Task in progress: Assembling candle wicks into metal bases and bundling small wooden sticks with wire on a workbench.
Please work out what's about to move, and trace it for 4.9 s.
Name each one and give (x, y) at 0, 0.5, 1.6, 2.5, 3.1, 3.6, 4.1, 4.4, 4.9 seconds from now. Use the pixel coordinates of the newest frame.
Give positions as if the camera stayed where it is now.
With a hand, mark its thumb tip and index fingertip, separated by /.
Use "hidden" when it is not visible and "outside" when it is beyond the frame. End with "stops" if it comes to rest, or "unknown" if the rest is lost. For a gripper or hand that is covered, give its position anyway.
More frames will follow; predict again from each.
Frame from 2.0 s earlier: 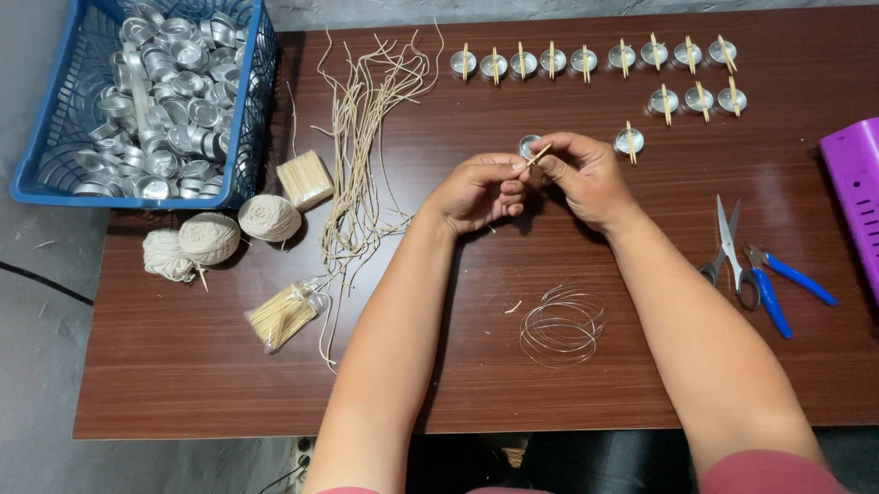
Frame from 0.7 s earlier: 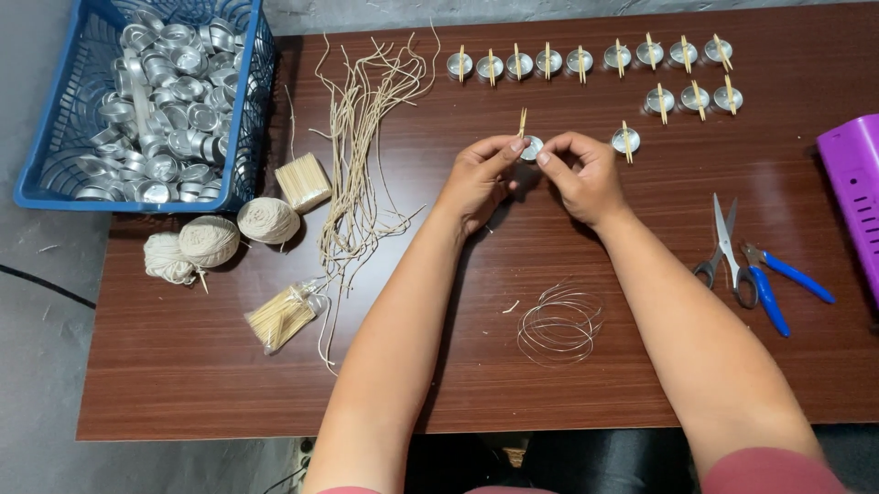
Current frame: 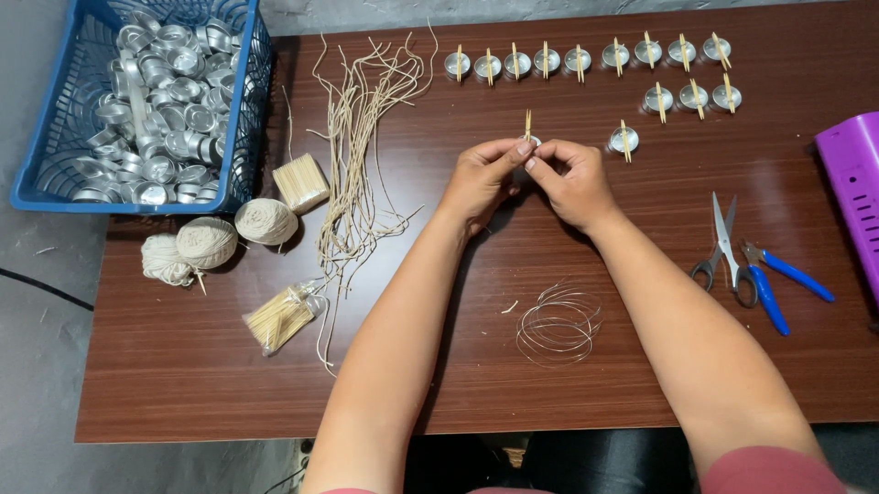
metal tealight cup: (533, 143) (533, 143) (533, 143) (529, 146) (529, 146) (528, 145) (527, 147) (533, 146) (563, 113)
pair of wooden sticks clamping a wick: (527, 132) (524, 130) (536, 141) (530, 147) (529, 147) (529, 147) (529, 149) (533, 147) (565, 115)
left hand: (533, 141)/(534, 140) (529, 140)/(532, 140) (505, 142)/(506, 140) (517, 152)/(518, 148) (516, 152)/(518, 148) (497, 144)/(501, 140) (495, 140)/(495, 134) (498, 141)/(500, 136) (499, 140)/(503, 143)
right hand: (524, 159)/(526, 165) (522, 152)/(522, 158) (540, 161)/(538, 172) (536, 163)/(538, 176) (535, 160)/(537, 176) (543, 153)/(546, 168) (519, 167)/(553, 101) (522, 161)/(551, 103) (549, 119)/(585, 72)

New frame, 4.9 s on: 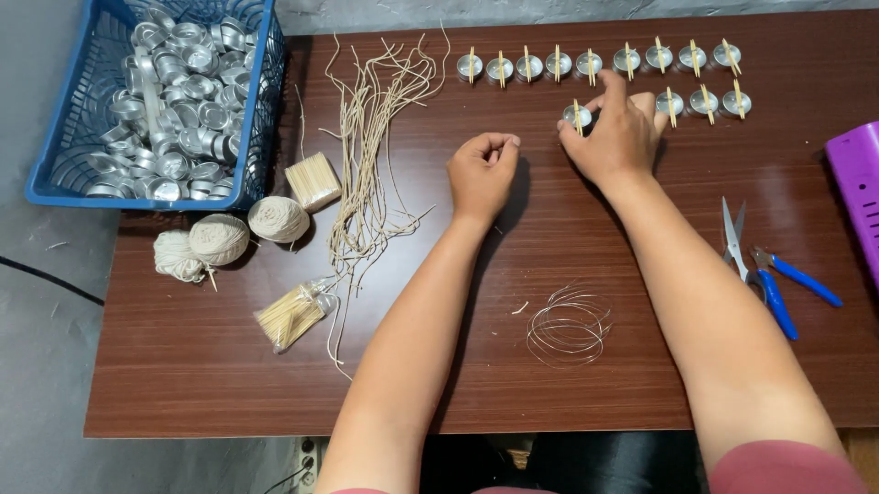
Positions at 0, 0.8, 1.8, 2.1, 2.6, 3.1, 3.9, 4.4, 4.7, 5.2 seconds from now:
coil of thin wire: (567, 328) (567, 328) (567, 328) (567, 328) (567, 328) (539, 312) (507, 266) (419, 290) (407, 322) (403, 323)
left hand: (512, 142)/(516, 145) (514, 143)/(518, 145) (518, 143)/(521, 147) (518, 144)/(521, 147) (516, 138)/(520, 142) (526, 158)/(526, 150) (490, 225)/(499, 256) (416, 244)/(410, 267) (418, 291)/(408, 288) (309, 315)/(293, 273)
right hand: (562, 122)/(598, 76) (578, 111)/(623, 64) (614, 114)/(654, 65) (616, 106)/(653, 56) (566, 311)/(568, 225) (546, 303)/(536, 283) (536, 248)/(530, 222) (547, 232)/(546, 219) (529, 252)/(527, 245) (528, 256)/(524, 252)

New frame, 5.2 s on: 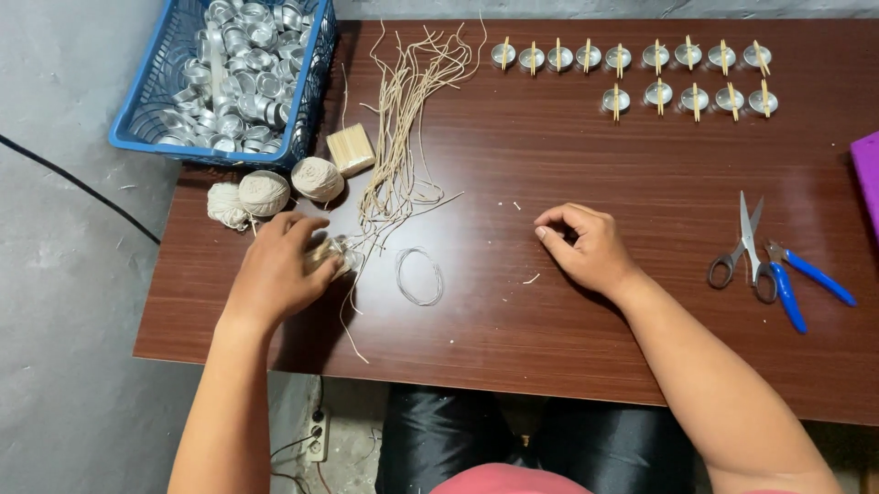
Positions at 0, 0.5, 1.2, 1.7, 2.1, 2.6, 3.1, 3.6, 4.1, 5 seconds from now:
open clear bag of toothpicks: (327, 255) (331, 256) (337, 255) (316, 262) (316, 262) (322, 254) (307, 238) (463, 254) (499, 259) (487, 267)
short wick offcut: (532, 279) (532, 279) (532, 279) (532, 279) (524, 278) (525, 250) hidden hidden hidden hidden
left hand: (336, 264)/(325, 225) (341, 273)/(333, 231) (329, 268)/(333, 250) (440, 240)/(440, 226) (339, 194)/(347, 181) (333, 278)/(323, 223) (315, 257)/(307, 224) (474, 274)/(473, 244) (509, 278)/(513, 249) (499, 286)/(502, 251)
right hand: (542, 229)/(538, 224) (541, 228)/(538, 223) (539, 229)/(537, 224) (542, 276)/(534, 262) (528, 277)/(536, 274) (533, 252)/(517, 232) (541, 243)/(522, 242) (539, 247)/(535, 236) (599, 203)/(593, 209) (532, 254)/(524, 251)

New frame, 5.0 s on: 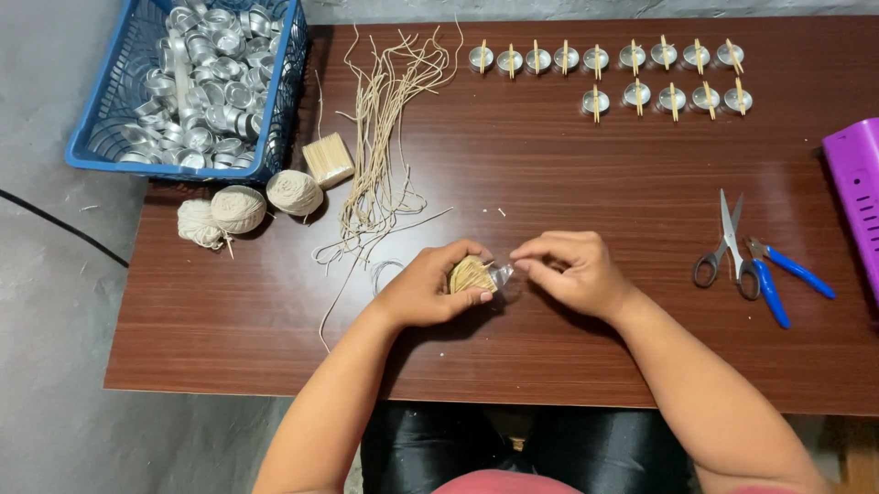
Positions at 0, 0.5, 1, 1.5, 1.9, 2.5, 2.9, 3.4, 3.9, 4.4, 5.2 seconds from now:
open clear bag of toothpicks: (474, 277) (478, 284) (354, 239) (290, 263) (286, 272) stops
wooden toothpick: hidden hidden (547, 258) (547, 258) (546, 256) (544, 253) (535, 243) (531, 240) (528, 242) (527, 245) (545, 235)
wooden toothpick: hidden (502, 272) (569, 267) (541, 238) (515, 258) (510, 228) (509, 227) (523, 235) stops
left hand: (487, 296)/(488, 260) (493, 306)/(493, 266) (364, 257)/(359, 213) (305, 274)/(290, 238) (447, 273)/(446, 245) (515, 238)/(515, 228) (513, 231)/(518, 221) (526, 241)/(525, 230) (526, 239)/(525, 230) (525, 241)/(524, 234) (521, 239)/(523, 224)
right hand: (519, 262)/(510, 260) (515, 270)/(508, 268) (580, 245)/(586, 250) (568, 234)/(561, 236) (541, 254)/(537, 251) (547, 258)/(548, 248) (542, 251)/(541, 248) (533, 232)/(525, 240) (530, 232)/(520, 243) (522, 241)/(520, 249) (543, 229)/(537, 238)

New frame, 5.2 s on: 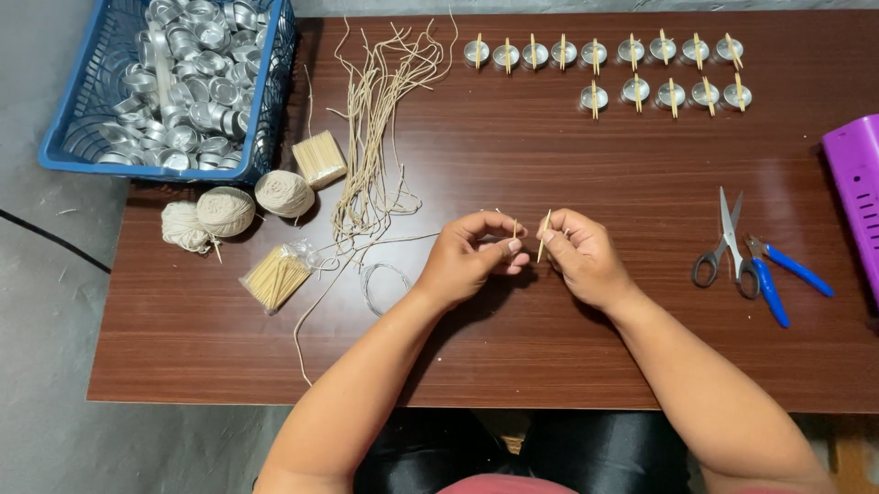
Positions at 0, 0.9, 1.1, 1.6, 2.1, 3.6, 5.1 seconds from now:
open clear bag of toothpicks: (277, 277) (277, 277) (277, 277) (277, 277) (277, 277) (287, 275) (447, 199)
wooden toothpick: (544, 236) (546, 233) (543, 232) (543, 233) (541, 235) (534, 241) (521, 252)
wooden toothpick: (515, 236) (503, 320) (477, 276) (482, 241) hidden hidden hidden
left hand: (520, 241)/(522, 225) (499, 327)/(512, 316) (479, 283)/(486, 273) (478, 254)/(481, 233) (495, 339)/(497, 326) (271, 265)/(269, 266) (439, 157)/(432, 174)
right hand: (542, 230)/(536, 240) (538, 230)/(536, 238) (538, 231)/(535, 238) (538, 232)/(537, 239) (538, 233)/(538, 240) (531, 238)/(531, 243) (563, 226)/(544, 216)

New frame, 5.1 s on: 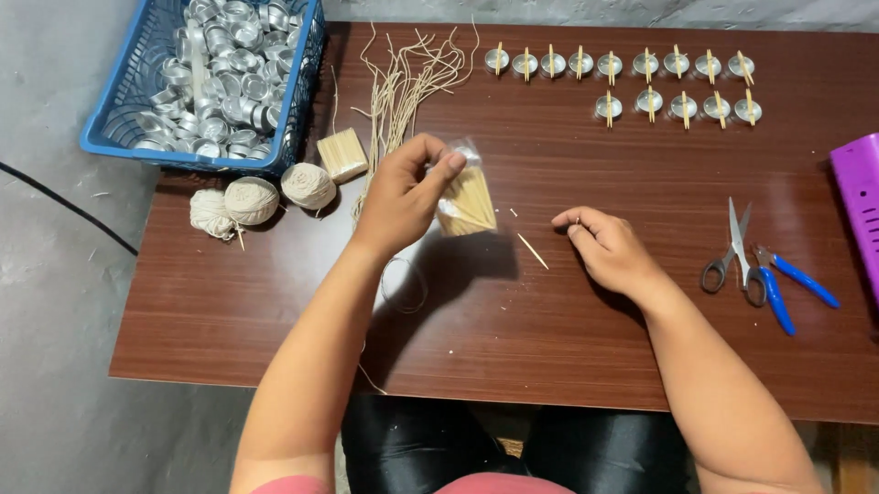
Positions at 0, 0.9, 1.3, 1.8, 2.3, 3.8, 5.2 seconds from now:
open clear bag of toothpicks: (466, 193) (474, 221) (513, 252) (519, 264) (515, 258) (514, 245) (514, 250)
wooden toothpick: hidden hidden hidden hidden hidden (588, 216) (551, 226)
left hand: (461, 153)/(453, 169) (492, 223)/(479, 187) (524, 292)/(529, 217) (524, 294)/(539, 229) (516, 288)/(535, 224) (521, 276)/(525, 211) (520, 280)/(532, 219)
right hand: (575, 227)/(556, 218) (561, 240)/(566, 205) (551, 252)/(537, 253) (539, 265)/(535, 264) (534, 262)/(530, 255) (622, 202)/(620, 203) (546, 245)/(541, 239)

